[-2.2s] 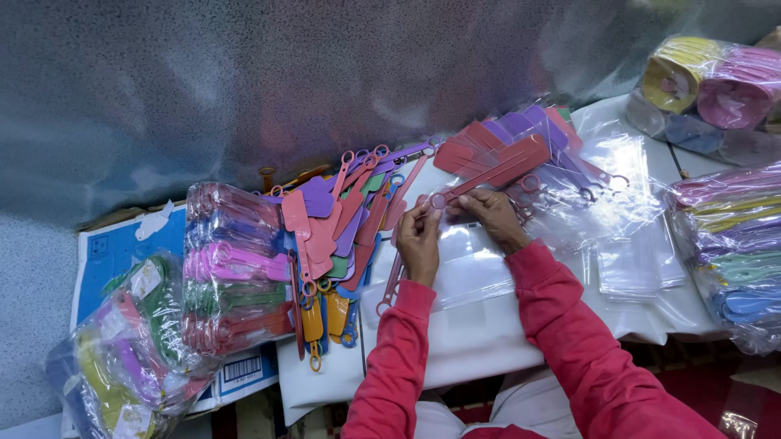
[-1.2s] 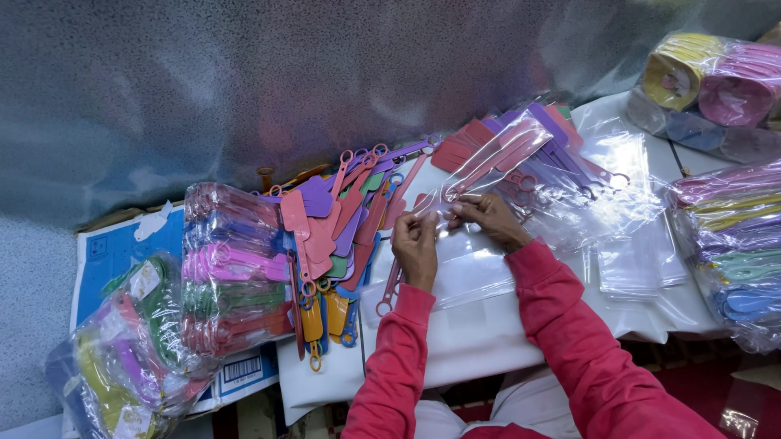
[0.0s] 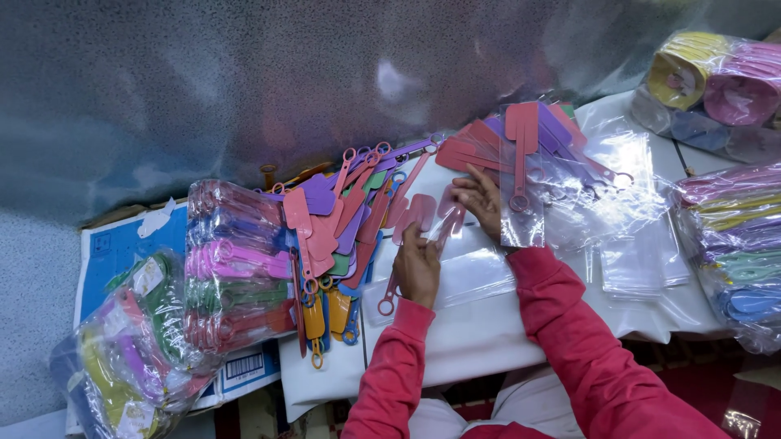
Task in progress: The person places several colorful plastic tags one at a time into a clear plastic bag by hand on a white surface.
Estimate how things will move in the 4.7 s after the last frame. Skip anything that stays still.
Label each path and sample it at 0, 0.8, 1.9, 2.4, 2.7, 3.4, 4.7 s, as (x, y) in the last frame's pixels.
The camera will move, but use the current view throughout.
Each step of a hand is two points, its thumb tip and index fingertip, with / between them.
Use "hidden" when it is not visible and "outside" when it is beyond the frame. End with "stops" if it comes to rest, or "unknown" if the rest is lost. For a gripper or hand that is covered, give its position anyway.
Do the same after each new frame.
clear plastic sleeve bag: (454, 271) (472, 183) (487, 176) (493, 167) (496, 168) (499, 164) (502, 167)
left hand: (432, 244)/(420, 226) (438, 235)/(428, 219) (450, 239)/(441, 229) (426, 234)/(411, 225) (442, 230)/(423, 221) (452, 235)/(429, 214) (448, 240)/(442, 217)
right hand: (461, 195)/(469, 163) (469, 187)/(457, 181) (473, 185)/(468, 181) (461, 197)/(467, 175) (458, 202)/(461, 183) (457, 198)/(460, 184) (456, 205)/(460, 179)

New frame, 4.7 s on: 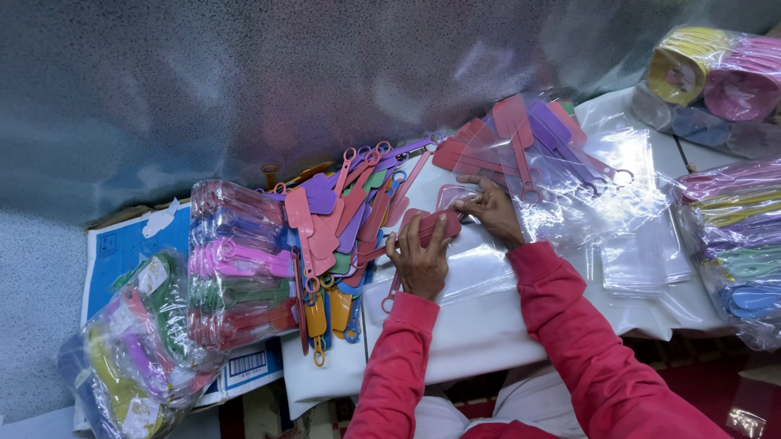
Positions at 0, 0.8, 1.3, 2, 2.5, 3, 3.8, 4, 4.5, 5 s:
coral plastic spatula-shaped tag: (409, 240) (410, 241) (415, 241) (424, 227) (432, 214) (448, 199) (466, 188) (478, 179) (509, 162) (504, 153)
left hand: (449, 238)/(443, 215) (452, 238)/(444, 215) (451, 236)/(427, 212) (446, 233)/(417, 217) (412, 232)/(406, 218) (415, 232)/(414, 218) (411, 221)/(405, 212) (425, 216)/(414, 204) (447, 205)/(441, 193) (440, 204)/(405, 186)
right hand: (458, 203)/(461, 177) (458, 200)/(459, 180) (450, 212)/(447, 189) (454, 204)/(448, 195) (453, 200)/(450, 197) (461, 193)/(457, 190) (457, 189)/(458, 195) (456, 193)/(457, 197) (459, 194)/(454, 186) (454, 203)/(452, 197)

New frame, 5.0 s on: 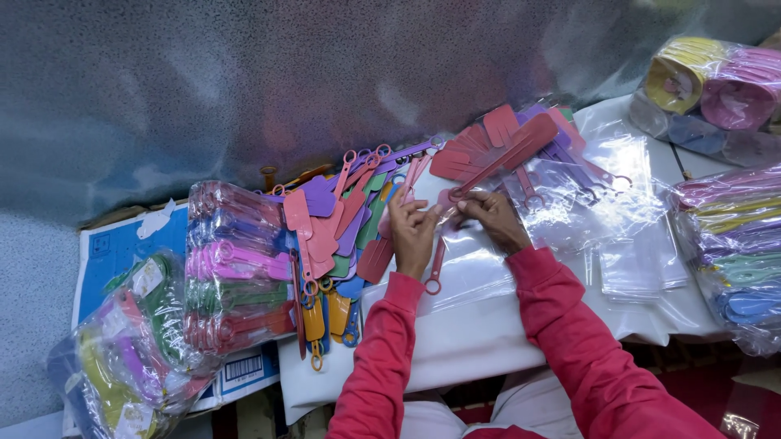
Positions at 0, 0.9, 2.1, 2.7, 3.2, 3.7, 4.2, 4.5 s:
coral plastic spatula-shaped tag: (442, 244) (442, 244) (442, 244) (447, 235) (424, 236) (424, 237) (406, 233) (413, 231)
clear plastic sleeve bag: (464, 279) (461, 278) (463, 199) (472, 167) (470, 161) (464, 160) (472, 155) (478, 155)
left hand: (439, 206)/(404, 189) (466, 244)/(446, 230) (441, 203)/(429, 185) (454, 224)/(434, 212) (441, 240)/(430, 209) (452, 229)/(433, 205) (438, 228)/(421, 205) (444, 232)/(440, 212)
right hand: (453, 206)/(451, 199) (457, 204)/(487, 158) (456, 202)/(459, 187) (460, 196)/(465, 182) (465, 182)/(463, 180) (461, 190)/(463, 174) (461, 189)/(463, 181) (462, 188)/(463, 182)

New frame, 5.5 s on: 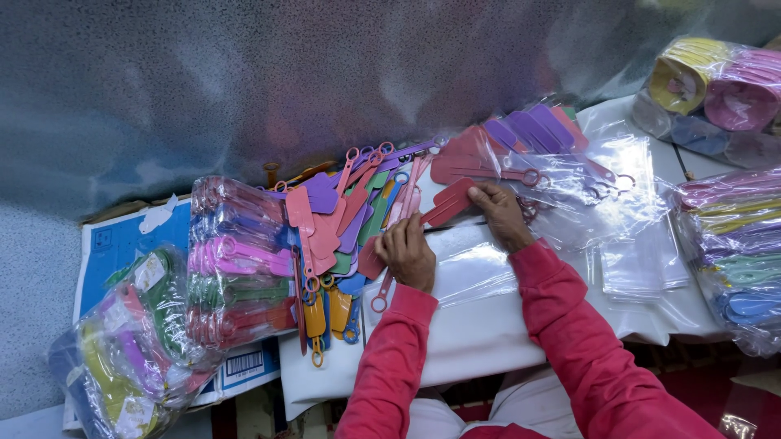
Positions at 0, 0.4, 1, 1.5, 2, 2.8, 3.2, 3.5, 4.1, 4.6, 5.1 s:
coral plastic spatula-shaped tag: (427, 219) (437, 212) (450, 193) (454, 189) (489, 175) (497, 170) (498, 170) (499, 170) (501, 156) (496, 159) (493, 163)
clear plastic sleeve bag: (494, 156) (498, 154) (506, 164) (513, 167) (511, 172) (506, 164) (502, 165) (503, 166) (494, 161) (494, 168) (511, 170)
left hand: (422, 227)/(417, 212) (433, 226)/(427, 213) (405, 228)/(393, 213) (403, 225)/(390, 210) (425, 198)/(417, 186) (435, 208)/(428, 203) (439, 212)/(432, 207) (439, 213)/(432, 202) (432, 209)/(411, 216) (480, 213)/(479, 196) (466, 281)/(451, 251)
right hand: (471, 188)/(466, 186) (449, 213)/(448, 208) (473, 189)/(472, 188) (473, 182)/(480, 195) (472, 185)/(468, 187) (477, 183)/(468, 190) (480, 182)/(471, 187) (480, 183)/(471, 189) (470, 189)/(466, 199) (468, 196)/(477, 188) (480, 183)/(486, 156)

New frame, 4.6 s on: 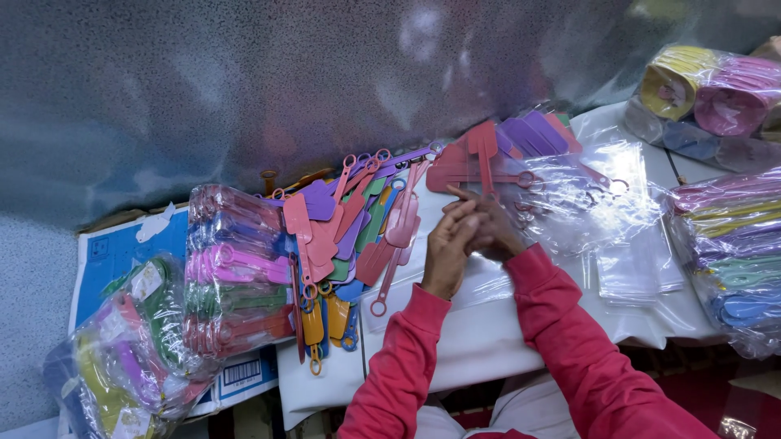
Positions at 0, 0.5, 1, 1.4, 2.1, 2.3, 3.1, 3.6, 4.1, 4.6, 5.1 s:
clear plastic sleeve bag: (487, 174) (504, 176) stops
coral plastic spatula-shaped tag: (397, 254) (397, 254) (397, 254) (397, 254) (397, 254) (397, 254) (390, 248) (410, 211) (410, 245) (415, 246) (419, 244)
clear plastic sleeve bag: (470, 280) (455, 275) (448, 290) (460, 258) (472, 181) (485, 160) (495, 159) stops
left hand: (475, 219)/(473, 202) (462, 287)/(447, 256) (430, 236)/(422, 237) (450, 245)/(441, 238) (441, 231)/(436, 224) (436, 234)/(435, 230) (424, 231)/(402, 212) (412, 219)/(409, 207) (434, 235)/(430, 225) (431, 227)/(425, 209) (437, 223)/(430, 210)
right hand: (462, 202)/(471, 194) (474, 188)/(480, 162) (477, 190)/(452, 181) (475, 185)/(466, 187) (454, 208)/(449, 202) (456, 206)/(452, 194) (455, 207)/(462, 179) (459, 196)/(456, 192) stops

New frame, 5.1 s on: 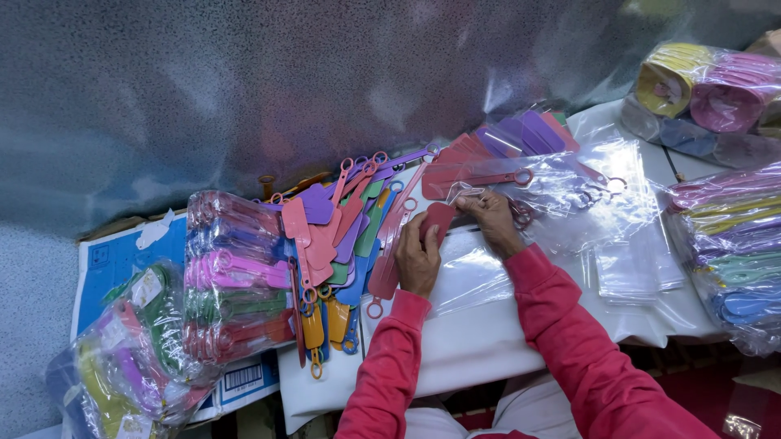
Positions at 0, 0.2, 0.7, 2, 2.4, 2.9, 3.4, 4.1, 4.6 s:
coral plastic spatula-shaped tag: (416, 248) (418, 245) (424, 234) (429, 217) (448, 203) (457, 196) (485, 176) (506, 161) (490, 166)
clear plastic sleeve bag: (493, 159) (492, 159) (493, 155) (499, 159) (500, 160) (501, 168) (496, 168) (496, 168) (485, 172)
left hand: (435, 226)/(428, 212) (437, 226)/(431, 212) (438, 216)/(428, 204) (421, 231)/(405, 218) (416, 228)/(419, 223) (406, 217)/(401, 215) (440, 209)/(428, 206) (453, 219)/(449, 205) (445, 219)/(416, 198)
right hand: (456, 198)/(457, 194) (457, 197)/(457, 193) (462, 196)/(460, 185) (465, 188)/(459, 194) (456, 196)/(468, 214) (459, 193)/(463, 211) (461, 195)/(459, 209) (467, 195)/(458, 196) (462, 208)/(464, 216)

